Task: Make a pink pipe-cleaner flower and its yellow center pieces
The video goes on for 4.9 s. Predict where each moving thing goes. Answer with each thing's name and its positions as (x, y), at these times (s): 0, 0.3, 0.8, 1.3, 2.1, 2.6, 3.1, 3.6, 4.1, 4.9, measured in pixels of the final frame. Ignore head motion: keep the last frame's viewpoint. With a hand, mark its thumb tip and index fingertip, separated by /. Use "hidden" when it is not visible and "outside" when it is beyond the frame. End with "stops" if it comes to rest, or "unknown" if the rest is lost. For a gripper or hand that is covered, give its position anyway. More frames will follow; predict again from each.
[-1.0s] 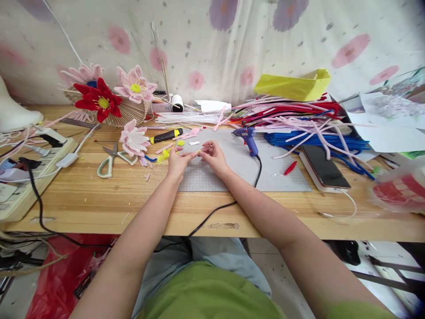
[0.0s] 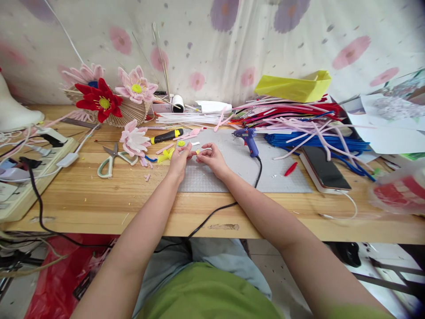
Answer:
blue hot glue gun: (248, 137) (248, 137) (248, 137) (248, 137) (248, 137) (248, 137) (248, 137) (248, 137) (249, 132) (216, 152)
left hand: (194, 146)/(187, 147) (198, 153)/(187, 147) (197, 153)/(185, 146) (197, 153)/(182, 149) (196, 153)/(183, 150) (196, 151)/(185, 149) (197, 154)/(185, 148) (195, 152)/(182, 149) (195, 153)/(183, 149) (189, 152)/(179, 147)
right hand: (196, 156)/(203, 148) (196, 157)/(203, 149) (199, 152)/(207, 146) (199, 153)/(206, 147) (195, 158)/(203, 147) (197, 156)/(206, 147) (196, 157)/(203, 149) (251, 148)/(263, 152) (239, 139)/(241, 139) (211, 160)/(209, 154)

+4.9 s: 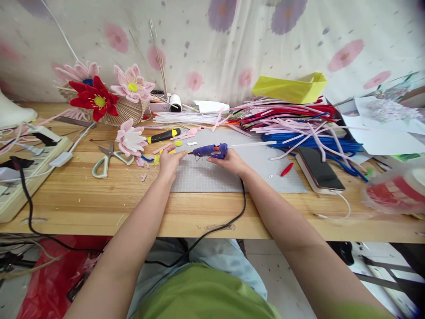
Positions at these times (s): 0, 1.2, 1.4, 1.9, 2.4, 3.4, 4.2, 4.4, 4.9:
small yellow flower center piece: (187, 153) (188, 154) (188, 153) (187, 154) (189, 153) (187, 155) (197, 159) (198, 158) (201, 156)
blue hot glue gun: (212, 152) (213, 151) (214, 151) (213, 151) (231, 142) (241, 139) stops
left hand: (186, 152)/(176, 147) (188, 153)/(178, 145) (189, 154)/(179, 145) (188, 153)/(179, 146) (190, 153)/(176, 144) (189, 154)/(175, 148) (198, 158)/(186, 153) (198, 158)/(186, 154) (195, 151)/(186, 149)
right hand: (208, 160)/(207, 154) (208, 159)/(209, 154) (208, 159)/(209, 154) (208, 160)/(208, 155) (222, 149)/(226, 152) (236, 146)/(247, 142) (196, 163)/(202, 152) (198, 160)/(204, 149) (201, 158)/(208, 149)

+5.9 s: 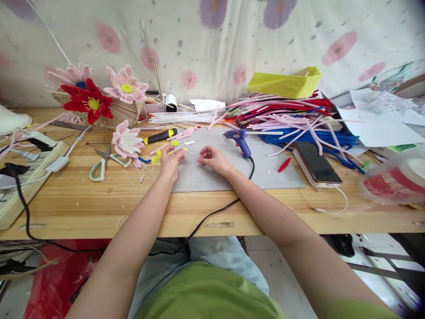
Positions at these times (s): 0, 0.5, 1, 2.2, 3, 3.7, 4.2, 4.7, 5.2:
small yellow flower center piece: (185, 150) (192, 153) (198, 155) (195, 154) (187, 151) hidden hidden hidden hidden
left hand: (185, 150)/(174, 148) (192, 154)/(180, 149) (190, 152)/(180, 147) (196, 156)/(186, 145) (188, 153)/(177, 145) (192, 152)/(194, 136) (195, 144)/(190, 136) (196, 145)/(195, 142) (170, 143)/(170, 137)
right hand: (198, 161)/(201, 154) (197, 157)/(198, 153) (199, 158)/(203, 151) (196, 158)/(201, 152) (203, 157)/(207, 152) (209, 152)/(212, 149) (204, 156)/(205, 152) (201, 158)/(201, 158) (203, 157)/(203, 158)

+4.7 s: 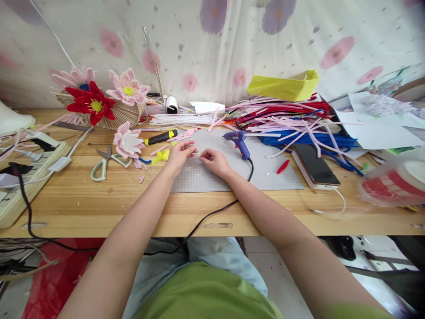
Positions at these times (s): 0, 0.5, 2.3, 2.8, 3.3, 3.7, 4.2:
small yellow flower center piece: hidden hidden (71, 158) (69, 144) (67, 125) (64, 107) (25, 101)
white-handled scissors: (108, 158) (108, 158) (107, 156) (103, 142) (96, 124) (90, 106) (50, 96)
pale pink pipe-cleaner flower: (128, 141) (128, 141) (128, 141) (129, 150) (129, 160) (129, 167) (129, 167)
left hand: (196, 147)/(195, 143) (170, 144)/(171, 139) (99, 163)/(85, 157) unknown
right hand: (201, 159)/(201, 159) (202, 159)/(203, 160) (201, 159)/(201, 160) (201, 160)/(201, 160) (198, 156)/(198, 156) (148, 170)/(146, 146) (136, 140)/(134, 144)

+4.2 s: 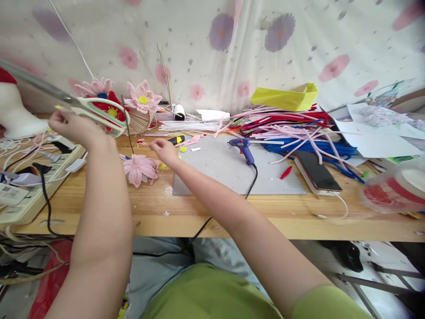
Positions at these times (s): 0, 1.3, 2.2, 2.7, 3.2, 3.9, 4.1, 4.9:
small yellow flower center piece: (58, 108) hidden hidden hidden (201, 154) (199, 157) (200, 159) (196, 153)
white-handled scissors: (78, 104) (91, 139) (180, 151) (209, 150) (204, 149) (205, 148) (203, 149) (221, 153)
pale pink pipe-cleaner flower: (140, 169) (165, 119) (169, 127) stops
left hand: (61, 115)/(61, 110) (97, 139)/(99, 147) unknown
right hand: (149, 144)/(146, 148) (176, 126)/(172, 127) (184, 154)/(181, 157) (210, 152)/(208, 153) (200, 154)/(210, 145) (201, 156)/(207, 143) (200, 158)/(204, 144) (219, 160)/(224, 156)

